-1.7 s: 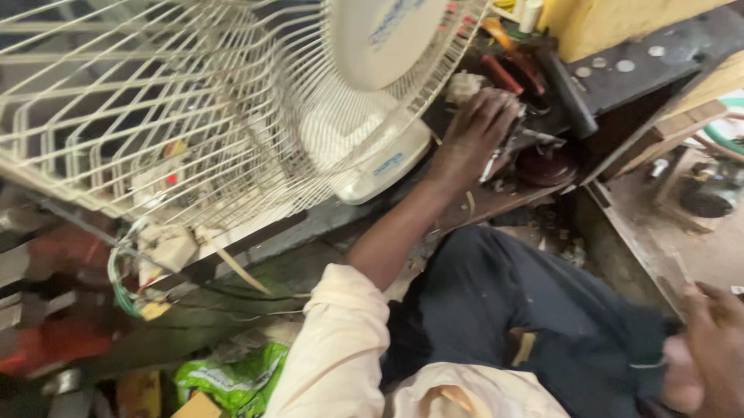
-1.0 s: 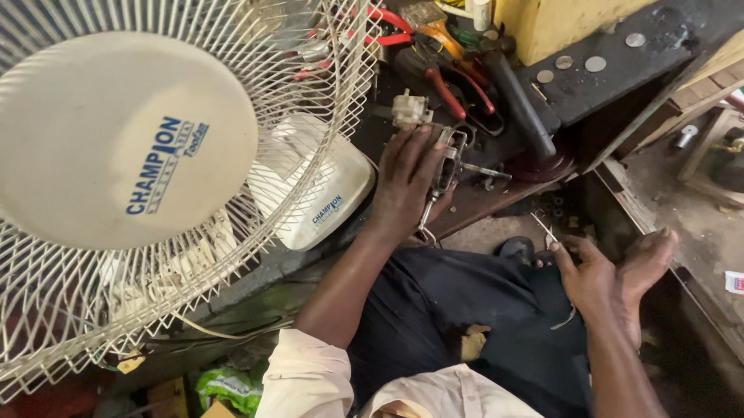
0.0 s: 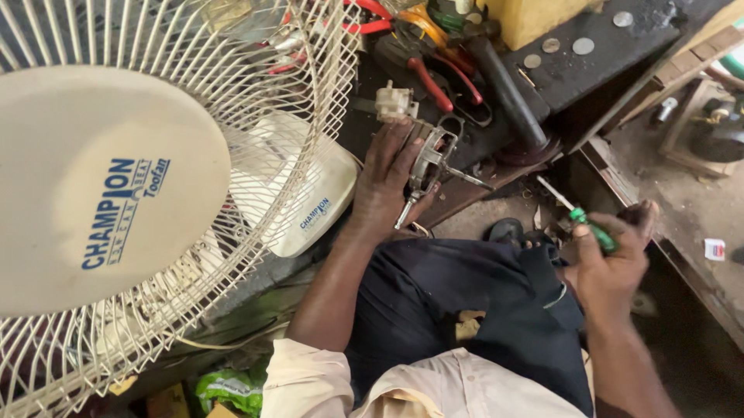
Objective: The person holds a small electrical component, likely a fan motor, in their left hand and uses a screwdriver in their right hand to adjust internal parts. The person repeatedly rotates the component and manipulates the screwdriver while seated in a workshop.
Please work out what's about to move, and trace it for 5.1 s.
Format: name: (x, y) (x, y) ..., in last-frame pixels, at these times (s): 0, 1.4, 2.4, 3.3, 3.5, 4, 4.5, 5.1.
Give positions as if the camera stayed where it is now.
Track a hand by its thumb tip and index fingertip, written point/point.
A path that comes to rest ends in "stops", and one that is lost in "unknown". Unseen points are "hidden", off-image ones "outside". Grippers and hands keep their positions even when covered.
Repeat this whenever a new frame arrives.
metal fan motor: (427, 158) (433, 159) (423, 147) (419, 149) (419, 150) (424, 151) (416, 145) (419, 142)
green-handled screwdriver: (580, 217) (509, 204) (493, 186) (489, 186) (489, 187) (485, 198) (479, 195) (500, 173)
left hand: (433, 190)/(417, 138) (435, 193)/(423, 140) (431, 173)/(411, 131) (430, 172)/(404, 132) (429, 171)/(403, 133) (434, 173)/(411, 124) (417, 176)/(406, 130) (426, 170)/(400, 120)
right hand: (583, 229)/(591, 225) (511, 217)/(519, 202) (495, 203)/(503, 188) (489, 198)/(498, 186) (490, 202)/(497, 187) (483, 208)/(491, 186) (474, 208)/(484, 192) (501, 169)/(517, 163)

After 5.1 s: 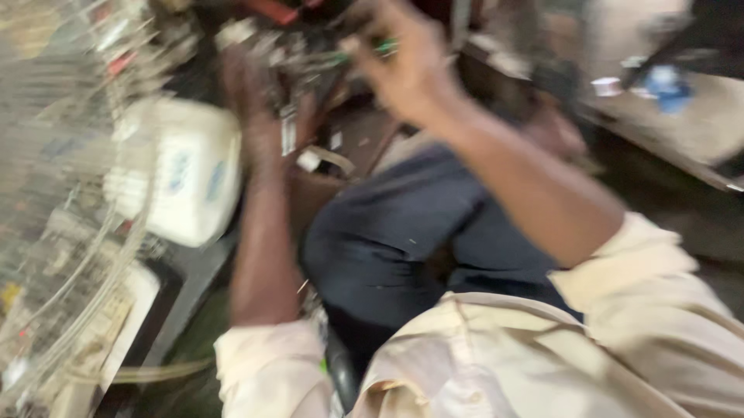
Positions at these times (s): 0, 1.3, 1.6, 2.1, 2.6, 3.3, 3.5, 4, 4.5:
green-handled screwdriver: (353, 50) (363, 53) (368, 57) (383, 60) (383, 55) (375, 52) stops
left hand: (310, 94)/(247, 53) (316, 88)/(258, 47) (318, 92)/(259, 51) (324, 95)/(255, 53) (330, 95)/(250, 50) (325, 93)/(251, 50) (327, 92)/(255, 50) (329, 96)/(252, 52) (333, 98)/(258, 53)
right hand: (349, 44)/(363, 32) (370, 58)/(384, 22) (387, 54)/(389, 23) (399, 48)/(404, 19) (398, 31)/(405, 0) (387, 50)/(402, 20) (388, 47)/(396, 33) (376, 63)/(379, 53) (378, 62)/(378, 45)

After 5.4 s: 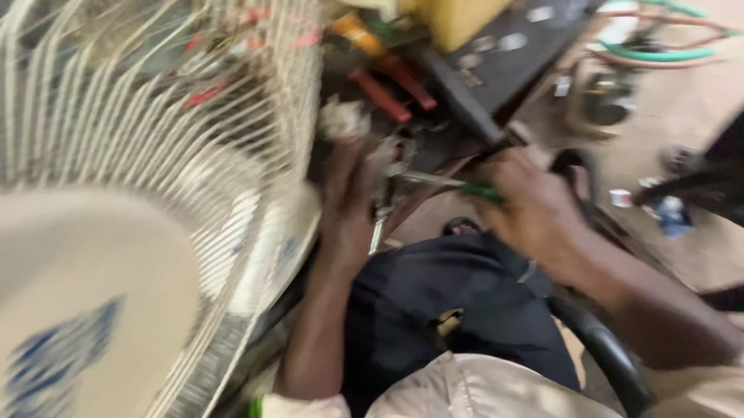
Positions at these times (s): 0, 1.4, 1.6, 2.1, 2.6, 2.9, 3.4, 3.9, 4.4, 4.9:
metal fan motor: (389, 168) (384, 171) (376, 173) (379, 171) (382, 169) (391, 167) (502, 245) (555, 315) (546, 309) (546, 305)
green-handled screwdriver: (474, 189) (515, 267) (512, 273) (532, 285) (542, 288) (541, 283) (555, 329) (587, 372) (594, 366) (586, 361)
left hand: (405, 195)/(372, 152) (400, 202)/(384, 150) (405, 202)/(390, 149) unknown
right hand: (472, 202)/(480, 180) (507, 274)/(517, 263) (504, 279)/(513, 269) (526, 284)/(534, 286) (537, 286)/(544, 285) (536, 281)/(543, 281) (553, 333)/(557, 327) (579, 374)/(585, 370) (582, 362)/(601, 364) (581, 361)/(588, 357)

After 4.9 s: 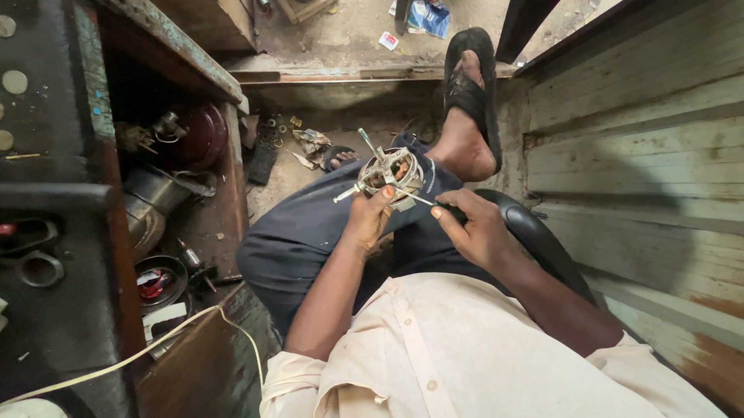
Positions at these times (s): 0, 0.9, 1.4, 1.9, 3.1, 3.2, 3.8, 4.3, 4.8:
green-handled screwdriver: (439, 207) (430, 206) (425, 203) (421, 206) (416, 203) (418, 205) (415, 197) stops
left hand: (388, 189)/(388, 165) (402, 191)/(389, 161) (365, 180)/(388, 164) (368, 178)/(389, 164) (366, 177)/(389, 166) (365, 177)/(388, 165) (363, 173)/(387, 159) (361, 164)/(386, 152) (362, 165)/(388, 154)
right hand: (435, 212)/(439, 201) (424, 212)/(433, 201) (423, 210)/(430, 197) (419, 215)/(425, 198) (418, 210)/(422, 196) (417, 212)/(422, 196) (414, 205)/(423, 190) (415, 199)/(423, 183) (413, 200)/(419, 183)

